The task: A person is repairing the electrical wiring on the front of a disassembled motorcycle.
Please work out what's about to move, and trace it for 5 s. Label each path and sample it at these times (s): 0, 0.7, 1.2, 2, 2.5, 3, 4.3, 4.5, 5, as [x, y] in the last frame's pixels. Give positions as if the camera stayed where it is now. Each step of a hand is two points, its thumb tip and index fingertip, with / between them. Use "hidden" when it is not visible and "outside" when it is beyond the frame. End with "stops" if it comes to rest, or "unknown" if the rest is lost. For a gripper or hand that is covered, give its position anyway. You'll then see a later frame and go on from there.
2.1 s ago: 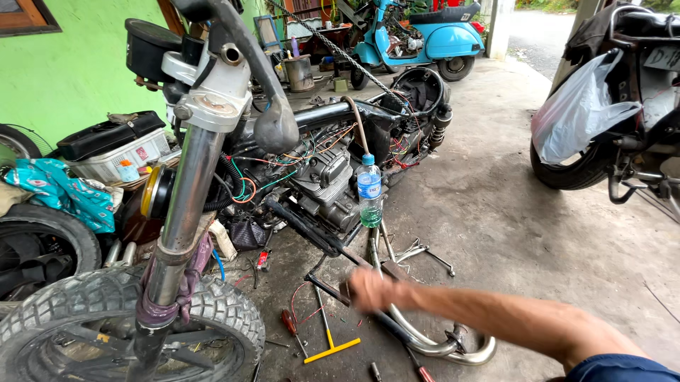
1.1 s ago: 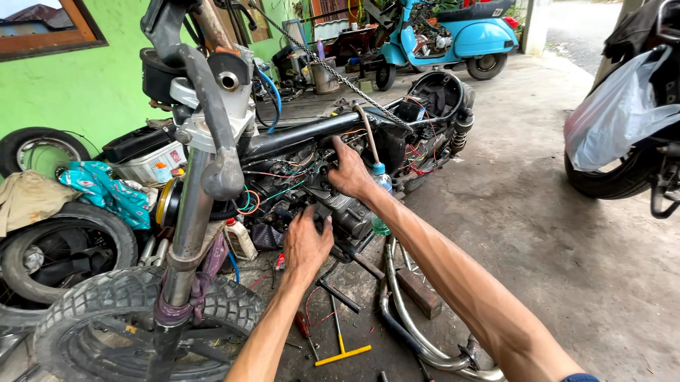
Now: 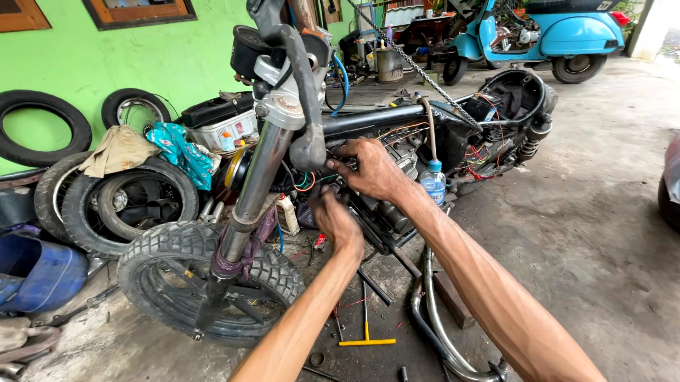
wiring harness with green and orange wires: [303, 179] [290, 177] [280, 181] [294, 174] [285, 173] [290, 174] [292, 177] [294, 177] [299, 174]
left hand: [324, 185]/[322, 183] [307, 190]/[287, 167] [302, 194]/[288, 173] [309, 185]/[292, 172] [302, 187]/[299, 186] [304, 188]/[301, 185] [304, 189]/[294, 172] stops
right hand: [329, 164]/[328, 163] [320, 166]/[331, 165] [310, 172]/[307, 165] [313, 156]/[310, 153] [315, 161]/[311, 153] [310, 170]/[310, 150] [305, 191]/[313, 180] [305, 183]/[314, 181] [314, 179]/[320, 180]

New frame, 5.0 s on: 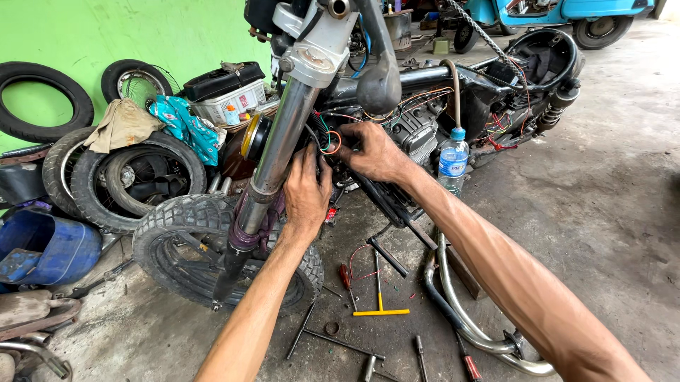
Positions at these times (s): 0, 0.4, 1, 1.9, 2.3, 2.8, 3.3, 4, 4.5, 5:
left hand: [320, 159]/[315, 143] [320, 157]/[319, 142] [324, 156]/[318, 140] [327, 154]/[322, 138] [325, 156]/[329, 153] [326, 155]/[328, 158] [322, 157]/[326, 156] [327, 153]/[327, 148] [332, 144]/[325, 137] [328, 146]/[322, 141]
right hand: [334, 150]/[340, 152] [332, 150]/[340, 153] [337, 151]/[340, 152] [332, 146]/[329, 145] [331, 148]/[332, 146] [329, 156]/[327, 146] [326, 150]/[328, 146] [329, 147]/[326, 135] [331, 139]/[327, 130] [335, 145]/[331, 137]

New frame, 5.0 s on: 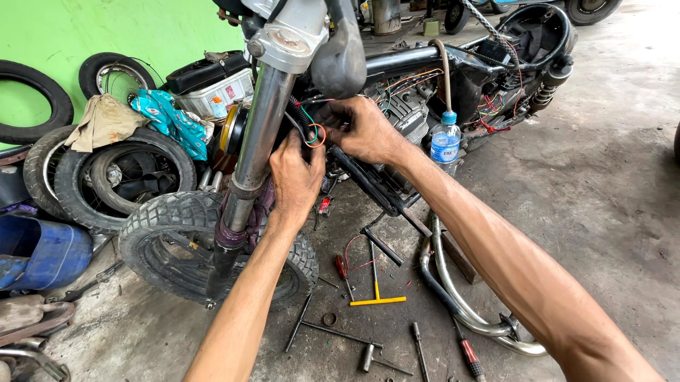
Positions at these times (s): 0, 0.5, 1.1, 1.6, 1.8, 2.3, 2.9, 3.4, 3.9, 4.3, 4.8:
left hand: [313, 135]/[307, 130] [318, 137]/[309, 124] [309, 150]/[301, 128] [313, 150]/[302, 132] [314, 147]/[307, 133] [312, 145]/[311, 147] [308, 151]/[308, 159] [317, 147]/[316, 157] [308, 144]/[308, 147] [310, 147]/[311, 147] [308, 154]/[310, 143]
right hand: [319, 134]/[315, 126] [321, 132]/[320, 127] [310, 139]/[303, 126] [313, 137]/[305, 125] [311, 140]/[304, 126] [308, 138]/[303, 127] [303, 141]/[306, 131] [308, 137]/[307, 132] [313, 151]/[309, 134] [315, 150]/[305, 124] [310, 137]/[307, 129]

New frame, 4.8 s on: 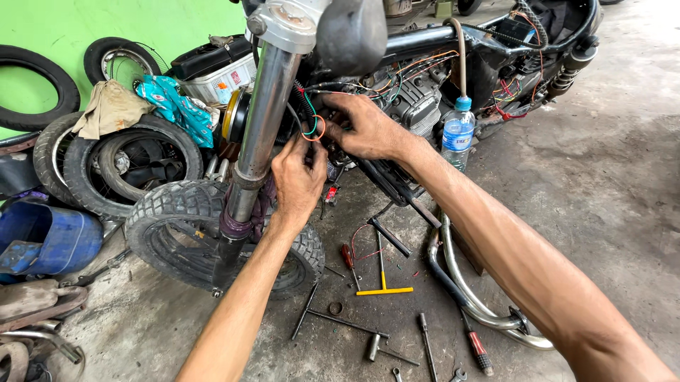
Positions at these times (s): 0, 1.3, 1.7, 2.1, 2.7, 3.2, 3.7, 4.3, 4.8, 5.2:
left hand: [316, 141]/[318, 129] [307, 143]/[308, 121] [308, 143]/[310, 121] [314, 135]/[313, 121] [311, 138]/[309, 119] [311, 138]/[310, 118] [311, 137]/[311, 119] [317, 141]/[313, 121] stops
right hand: [318, 123]/[315, 115] [322, 125]/[324, 120] [323, 124]/[326, 120] [325, 124]/[325, 118] [324, 122]/[325, 117] [325, 135]/[329, 129] [324, 130]/[325, 130] [324, 127]/[331, 132] stops

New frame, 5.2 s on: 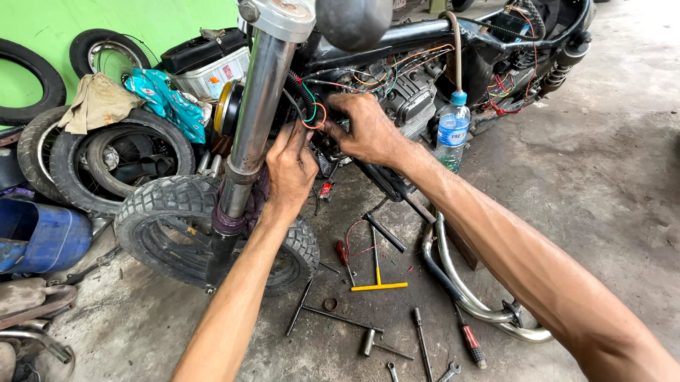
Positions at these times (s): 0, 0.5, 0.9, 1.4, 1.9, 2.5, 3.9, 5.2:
left hand: [308, 132]/[311, 116] [313, 132]/[309, 113] [314, 131]/[309, 111] [314, 131]/[308, 114] [314, 132]/[311, 115] [322, 147]/[297, 130] [292, 126]/[306, 130] [304, 136]/[304, 137]
right hand: [319, 123]/[327, 123] [325, 127]/[330, 123] [327, 125]/[336, 126] [327, 125]/[327, 125] [324, 128]/[329, 128] [323, 131]/[329, 125] [311, 133]/[318, 127] [329, 102]/[315, 98]

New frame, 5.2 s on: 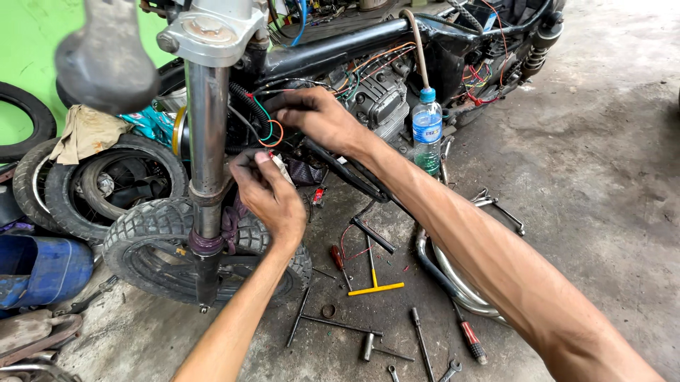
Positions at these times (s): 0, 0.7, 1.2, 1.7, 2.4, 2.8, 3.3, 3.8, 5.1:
wiring harness with green and orange wires: [270, 131] [262, 112] [262, 134] [265, 131] [271, 131] [273, 121] [271, 133] stops
left hand: [253, 155]/[256, 155] [260, 122]/[248, 109] [251, 166]/[251, 151] [258, 155]/[257, 138] [261, 127]/[250, 124] [259, 118]/[253, 118] [253, 126]/[250, 114] [254, 126]/[250, 114] [245, 129]/[248, 120]
right hand: [278, 118]/[264, 115] [274, 101]/[280, 115] [286, 128]/[279, 122] [276, 120]/[272, 118] [272, 112]/[267, 103] [272, 105]/[277, 96] [258, 116]/[265, 108] [261, 114]/[260, 104] [269, 119]/[268, 103]

